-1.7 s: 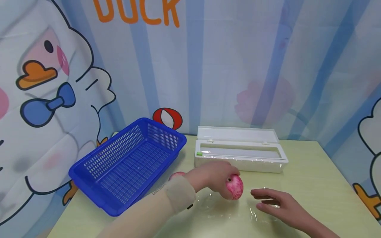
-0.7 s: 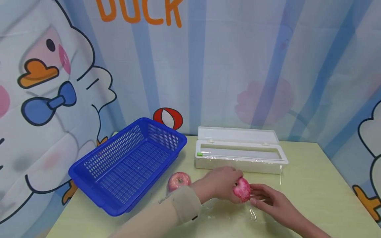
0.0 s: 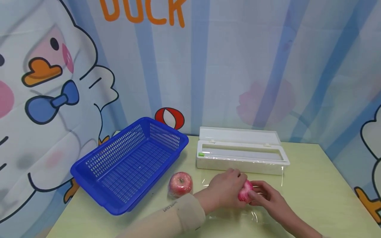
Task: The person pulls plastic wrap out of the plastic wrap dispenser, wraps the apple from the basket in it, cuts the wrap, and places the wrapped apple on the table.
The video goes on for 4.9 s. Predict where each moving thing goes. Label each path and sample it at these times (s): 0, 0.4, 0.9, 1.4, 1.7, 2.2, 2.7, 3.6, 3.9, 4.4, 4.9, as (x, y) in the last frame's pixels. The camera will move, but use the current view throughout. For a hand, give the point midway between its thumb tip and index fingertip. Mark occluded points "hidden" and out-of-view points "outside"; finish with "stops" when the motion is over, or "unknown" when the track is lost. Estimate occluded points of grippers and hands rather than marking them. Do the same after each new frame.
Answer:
clear plastic wrap sheet: (243, 209) (243, 209) (243, 209) (243, 209) (243, 209) (243, 209) (243, 209) (243, 209) (243, 209) (242, 202) (243, 199)
left hand: (240, 188) (242, 186) (238, 180) (237, 181) (236, 183) (236, 182) (236, 182) (220, 203) (214, 213) (208, 216) (210, 214)
right hand: (243, 181) (244, 180) (245, 178) (242, 178) (240, 181) (241, 181) (241, 181) (258, 196) (262, 211) (267, 223) (268, 222)

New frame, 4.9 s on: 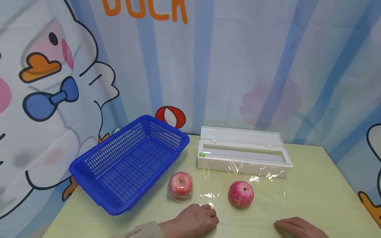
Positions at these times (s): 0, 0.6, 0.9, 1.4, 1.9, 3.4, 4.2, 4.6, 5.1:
pink-red apple: (241, 194) (241, 194) (241, 194) (241, 194) (241, 194) (241, 190) (241, 188) stops
clear plastic wrap sheet: (244, 202) (244, 201) (244, 199) (243, 195) (244, 188) (248, 185) (248, 184) (247, 184) (244, 182)
left hand: (209, 216) (210, 215) (210, 212) (212, 201) (212, 189) (237, 185) (237, 182) (237, 180) (236, 178)
right hand: (269, 225) (270, 223) (270, 222) (270, 213) (266, 197) (265, 190) (256, 188) (245, 188) (241, 181)

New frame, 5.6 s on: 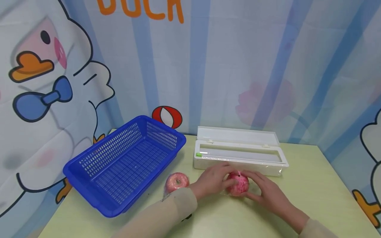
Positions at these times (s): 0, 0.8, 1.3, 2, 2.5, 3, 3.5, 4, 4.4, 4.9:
pink-red apple: (238, 184) (240, 180) (241, 178) (242, 175) (242, 172) (243, 169) (243, 165) (242, 164) (243, 161) (244, 158)
clear plastic wrap sheet: (239, 180) (242, 177) (244, 176) (243, 173) (242, 170) (243, 167) (243, 164) (242, 162) (243, 160) (246, 157)
left hand: (234, 174) (235, 181) (237, 177) (239, 172) (240, 169) (240, 161) (240, 155) (240, 153) (239, 153) (235, 157)
right hand: (238, 178) (237, 172) (240, 169) (242, 166) (246, 159) (244, 168) (240, 163) (239, 160) (239, 159) (239, 157)

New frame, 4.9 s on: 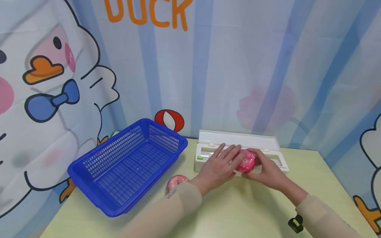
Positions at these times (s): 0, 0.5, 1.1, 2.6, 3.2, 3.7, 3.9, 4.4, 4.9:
pink-red apple: (245, 161) (246, 158) (245, 157) (244, 155) (242, 157) (243, 155) (243, 153) (243, 152) (242, 149)
clear plastic wrap sheet: (246, 160) (248, 158) (247, 157) (244, 155) (243, 157) (243, 155) (243, 153) (243, 152) (242, 149)
left hand: (236, 160) (237, 154) (239, 154) (239, 153) (239, 155) (239, 153) (239, 151) (239, 148) (239, 145)
right hand: (240, 160) (240, 156) (240, 155) (243, 154) (242, 155) (245, 154) (243, 154) (239, 151) (240, 148)

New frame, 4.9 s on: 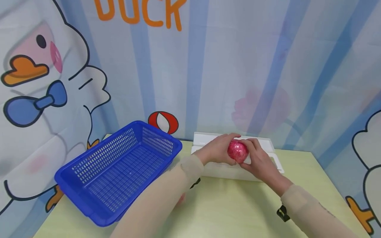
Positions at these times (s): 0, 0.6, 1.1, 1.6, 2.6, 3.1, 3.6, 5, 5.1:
pink-red apple: (238, 151) (241, 141) (243, 132) (248, 121) (255, 106) (259, 104) (268, 128) (259, 215) (258, 220)
clear plastic wrap sheet: (238, 151) (241, 143) (242, 136) (245, 129) (250, 118) (254, 118) (262, 138) (256, 206) (254, 209)
left hand: (234, 147) (237, 137) (239, 129) (243, 120) (249, 106) (254, 105) (261, 125) (258, 203) (257, 208)
right hand: (236, 150) (238, 141) (241, 133) (245, 124) (252, 110) (255, 109) (259, 129) (252, 206) (250, 210)

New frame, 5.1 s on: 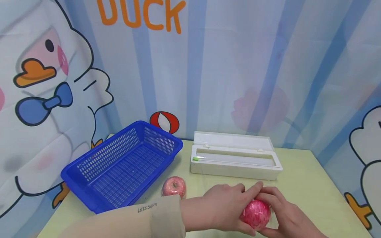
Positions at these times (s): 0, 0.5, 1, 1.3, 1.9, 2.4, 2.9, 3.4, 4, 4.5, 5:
pink-red apple: (255, 214) (248, 224) (243, 224) (242, 222) (240, 221) (240, 217) (240, 214) (240, 210) (239, 205) (239, 200) (241, 198)
clear plastic wrap sheet: (252, 204) (242, 192) (240, 193) (240, 193) (238, 198) (239, 197) (239, 195) (240, 192) (240, 190) stops
left hand: (254, 202) (247, 209) (242, 209) (235, 207) (219, 204) (229, 205) (235, 209) (236, 204) (234, 196) (235, 186) (235, 192)
right hand: (249, 205) (241, 213) (237, 217) (237, 217) (235, 215) (235, 211) (234, 208) (237, 202) (238, 202) (237, 196) (237, 191)

